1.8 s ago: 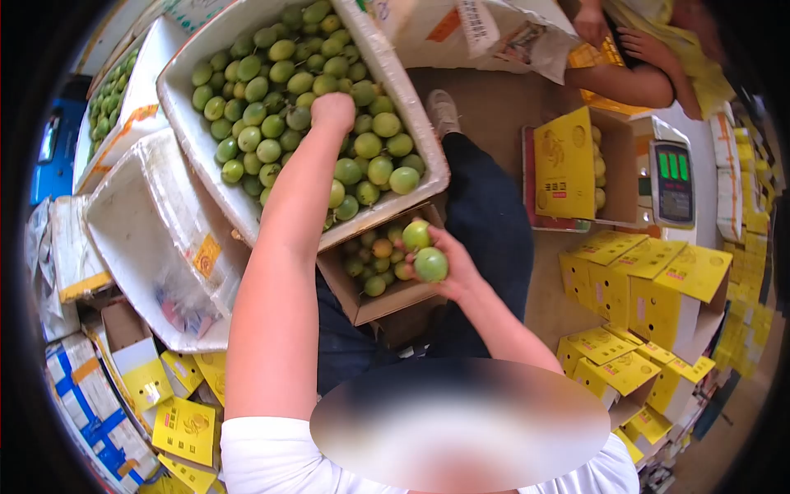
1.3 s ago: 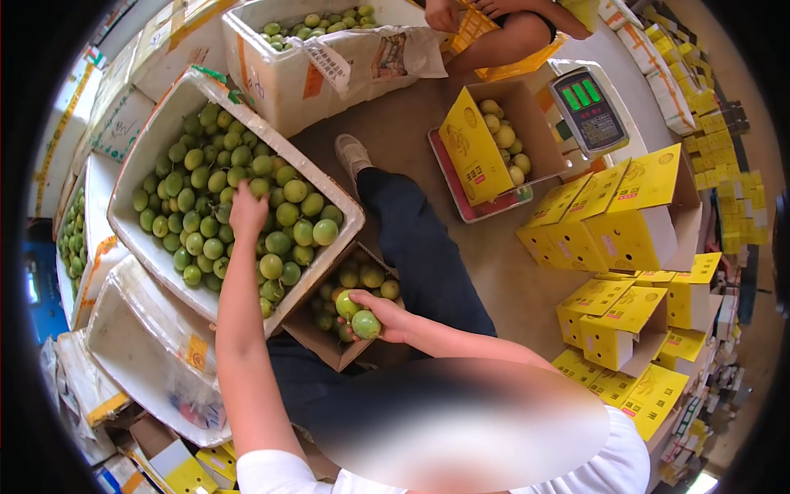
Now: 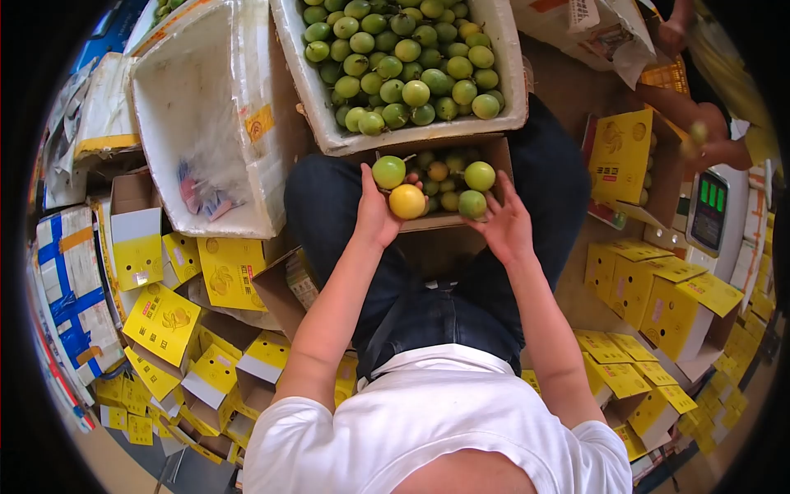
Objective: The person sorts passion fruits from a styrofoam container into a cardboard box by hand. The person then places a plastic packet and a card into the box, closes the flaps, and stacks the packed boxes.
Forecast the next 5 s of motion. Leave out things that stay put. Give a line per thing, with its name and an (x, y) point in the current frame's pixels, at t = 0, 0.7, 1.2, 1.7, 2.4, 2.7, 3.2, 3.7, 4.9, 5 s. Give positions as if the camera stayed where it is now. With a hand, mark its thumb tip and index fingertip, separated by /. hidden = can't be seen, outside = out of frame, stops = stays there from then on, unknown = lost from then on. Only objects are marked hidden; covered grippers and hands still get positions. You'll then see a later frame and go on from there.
orange-yellow passion fruit: (406, 201) (435, 191) hidden hidden hidden hidden hidden hidden hidden hidden
bright green passion fruit: (389, 172) (327, 158) (325, 127) (360, 171) (328, 124) (332, 124) (330, 123) (326, 120) (336, 118) (339, 120)
pale green passion fruit: hidden hidden hidden (414, 148) (323, 95) (329, 93) (325, 92) (317, 90) (335, 88) (334, 90)
pale green passion fruit: hidden hidden hidden hidden hidden hidden (433, 169) (433, 38) hidden hidden
yellow-green passion fruit: hidden hidden hidden hidden hidden hidden hidden hidden (478, 114) (438, 182)
left hand: (362, 165)/(403, 166) (311, 134)/(327, 129) (310, 109)/(330, 103) (388, 148)/(399, 127) (306, 101)/(332, 93) (309, 99)/(336, 92) (307, 98)/(332, 90) (300, 99)/(322, 87) (319, 92)/(333, 90) (316, 93)/(342, 89)
right hand: (513, 185)/(495, 174) (506, 165)/(498, 155) (406, 196)/(400, 176) (430, 133)/(405, 148) (471, 178)/(466, 159) (428, 192)/(426, 177) (441, 153)/(417, 180) (414, 115)/(410, 109) (492, 95)/(472, 102) (462, 164)/(455, 162)

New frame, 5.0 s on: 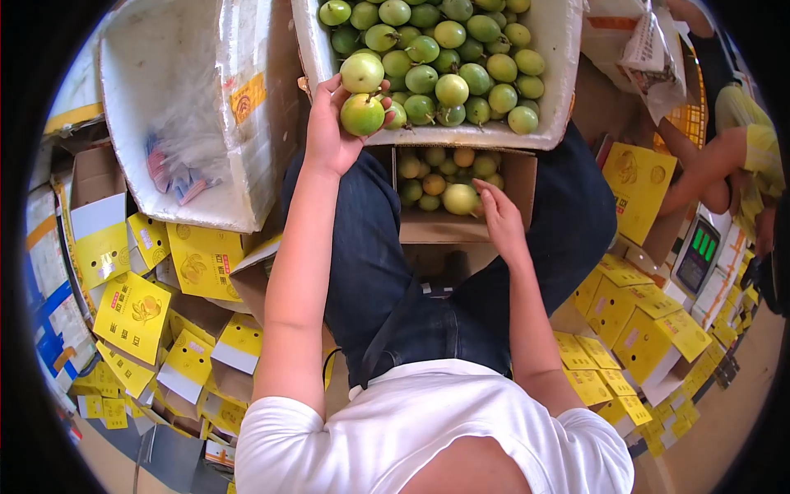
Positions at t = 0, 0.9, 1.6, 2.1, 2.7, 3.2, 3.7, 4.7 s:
bright green passion fruit: (362, 115) (357, 131) (359, 128) (363, 129) (357, 129) (370, 120) hidden hidden
pale green passion fruit: (362, 73) (348, 91) (355, 87) (359, 87) (352, 87) (361, 87) (355, 62) hidden
pale green passion fruit: hidden hidden hidden hidden (428, 163) (478, 103) hidden hidden
left hand: (337, 75)/(371, 73) (322, 91)/(363, 86) (326, 85)/(365, 83) (331, 84)/(368, 83) (326, 87)/(363, 84) (341, 87)/(372, 84) (333, 72)/(350, 56) (187, 172)/(199, 164)
right hand: (492, 187)/(482, 179) (437, 204)/(437, 196) (456, 171)/(452, 163) (413, 151)/(412, 169) (429, 177)/(431, 162) (486, 112)/(489, 79) (521, 209)/(508, 198) (506, 203)/(496, 204)

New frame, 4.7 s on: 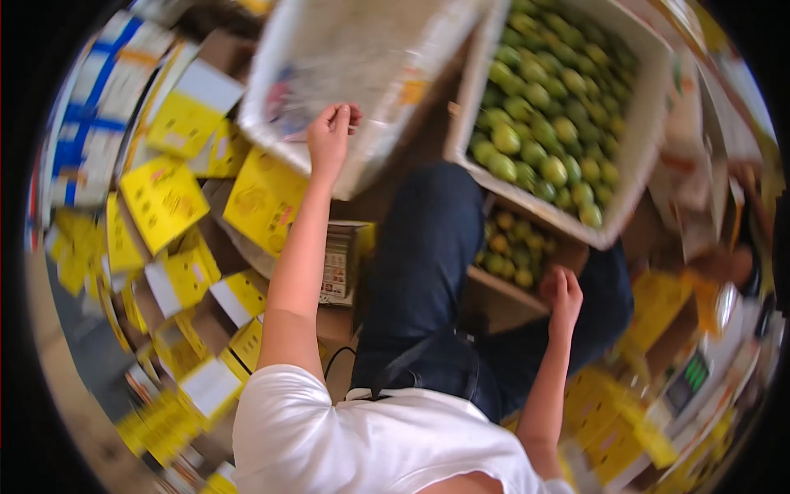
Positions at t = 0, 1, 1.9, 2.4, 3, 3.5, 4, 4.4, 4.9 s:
clear plastic packet: hidden (273, 115) (428, 243) (498, 338) (566, 388) (550, 363) (601, 395) (662, 394) (674, 415)
left hand: (346, 106)/(357, 108) (315, 129)/(316, 124) (330, 275)/(326, 268) (336, 282)/(331, 284) (347, 248)/(347, 246) (336, 253)/(334, 257) (346, 268)/(340, 265) (317, 268)/(304, 258) (643, 342)/(642, 336)
right hand: (562, 270)/(553, 269) (357, 77)/(365, 77) (482, 209)/(472, 210) (538, 293)/(529, 283) (557, 310)/(538, 297) (555, 318)/(539, 308) (551, 311)/(538, 309) (663, 377)/(663, 366) (652, 364)/(649, 344)

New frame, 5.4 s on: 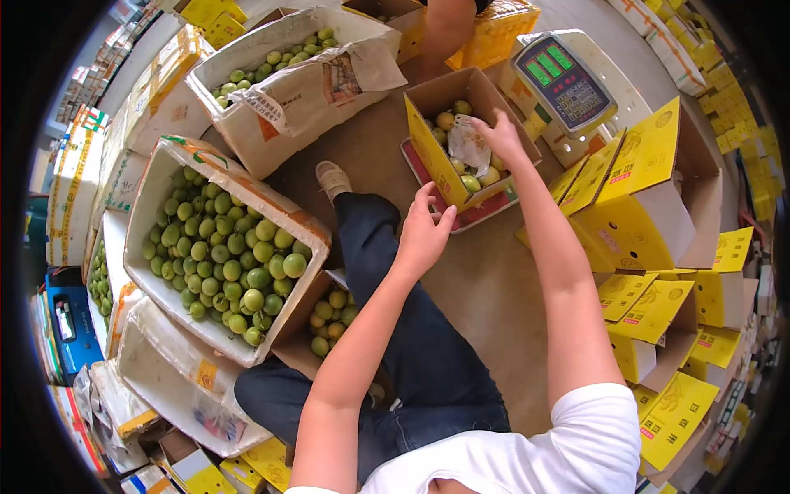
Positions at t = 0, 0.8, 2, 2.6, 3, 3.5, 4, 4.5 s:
yellow cardboard fruit box: (469, 138) (525, 283) (510, 294) (516, 300) (552, 344) hidden (745, 180) (732, 195)
clear plastic packet: (470, 144) (561, 316) (561, 316) (561, 316) (561, 316) hidden hidden hidden
printed card: (467, 144) (556, 316) (556, 316) (556, 316) (556, 316) hidden hidden hidden
left hand: (455, 207)/(434, 188) (485, 320)/(483, 293) (476, 323)/(481, 293) (465, 306)/(465, 303) (465, 366)/(452, 369) (720, 355)/(715, 210) (720, 170)/(713, 130) (681, 213)/(687, 171)
right hand: (475, 120)/(496, 111) (518, 353)/(527, 350) (490, 302)/(499, 292) (513, 346)/(516, 356) (606, 348)/(617, 333) unknown

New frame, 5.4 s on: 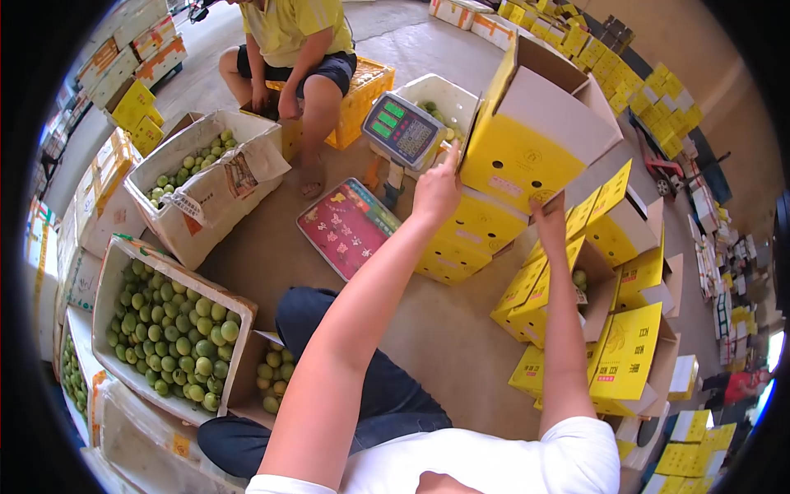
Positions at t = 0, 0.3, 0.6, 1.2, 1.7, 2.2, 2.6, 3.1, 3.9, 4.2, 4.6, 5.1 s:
yellow cardboard fruit box: (537, 127) (545, 134) (552, 162) (577, 176) (571, 170) (590, 136) stops
yellow cardboard fruit box: (265, 377) (265, 377) (265, 377) (265, 377) (265, 377) (265, 377) (265, 377) (273, 378) (287, 372) (318, 293) (347, 215) (351, 215)
stack of yellow boxes: (469, 235) (474, 225) (463, 228) (489, 222) (497, 218) (517, 203) (508, 215) stops
left hand: (457, 179)/(451, 146) (453, 215)/(447, 184) (452, 220)/(454, 188) (467, 220)/(469, 191) (474, 210)/(475, 180) (427, 263)/(435, 249) (253, 320)/(252, 312) (291, 417)/(279, 411) (280, 422)/(283, 425) (294, 357)/(296, 362) (279, 248)/(280, 237) (364, 432)/(364, 428)
right hand: (547, 192)/(555, 183) (540, 218)/(536, 227) (533, 247)/(528, 259) (484, 274)/(518, 274) (464, 266)/(479, 267) (508, 241)/(516, 240) (478, 259)/(476, 270) (360, 271)/(356, 270) (289, 339)/(306, 337) (327, 247)/(339, 240) (393, 214)/(402, 222) (409, 391)/(411, 396)

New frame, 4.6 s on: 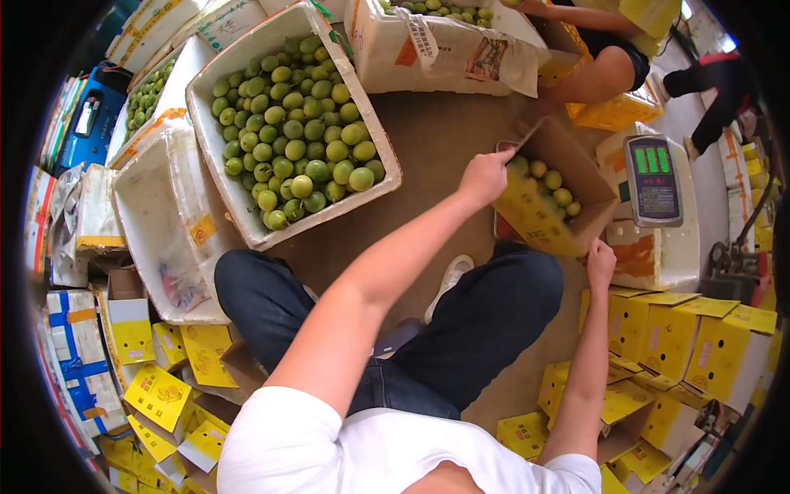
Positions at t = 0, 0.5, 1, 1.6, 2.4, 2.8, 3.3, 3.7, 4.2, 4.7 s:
light green passion fruit: hidden hidden hidden hidden (295, 75) (310, 81) (335, 94) (371, 113) hidden hidden
pale yellow passion fruit: hidden hidden hidden hidden (227, 117) (227, 117) (227, 117) (365, 78) hidden hidden
left hand: (501, 168)/(509, 158) (374, 353)/(376, 348) (391, 340)/(390, 337) (338, 228)/(337, 215) (324, 172)/(329, 167) (331, 179)/(333, 176) (335, 180)/(335, 182) (340, 176)/(342, 175) (344, 183)/(347, 177) (344, 184)/(348, 178)
right hand: (598, 240)/(594, 251) (446, 364)/(441, 366) (465, 350)/(463, 350) (427, 159)/(424, 155) (281, 74)/(291, 72) (241, 106)/(243, 105) (221, 121)/(228, 108) (373, 67)/(372, 67) (621, 205)/(620, 196) (596, 255)/(593, 245)

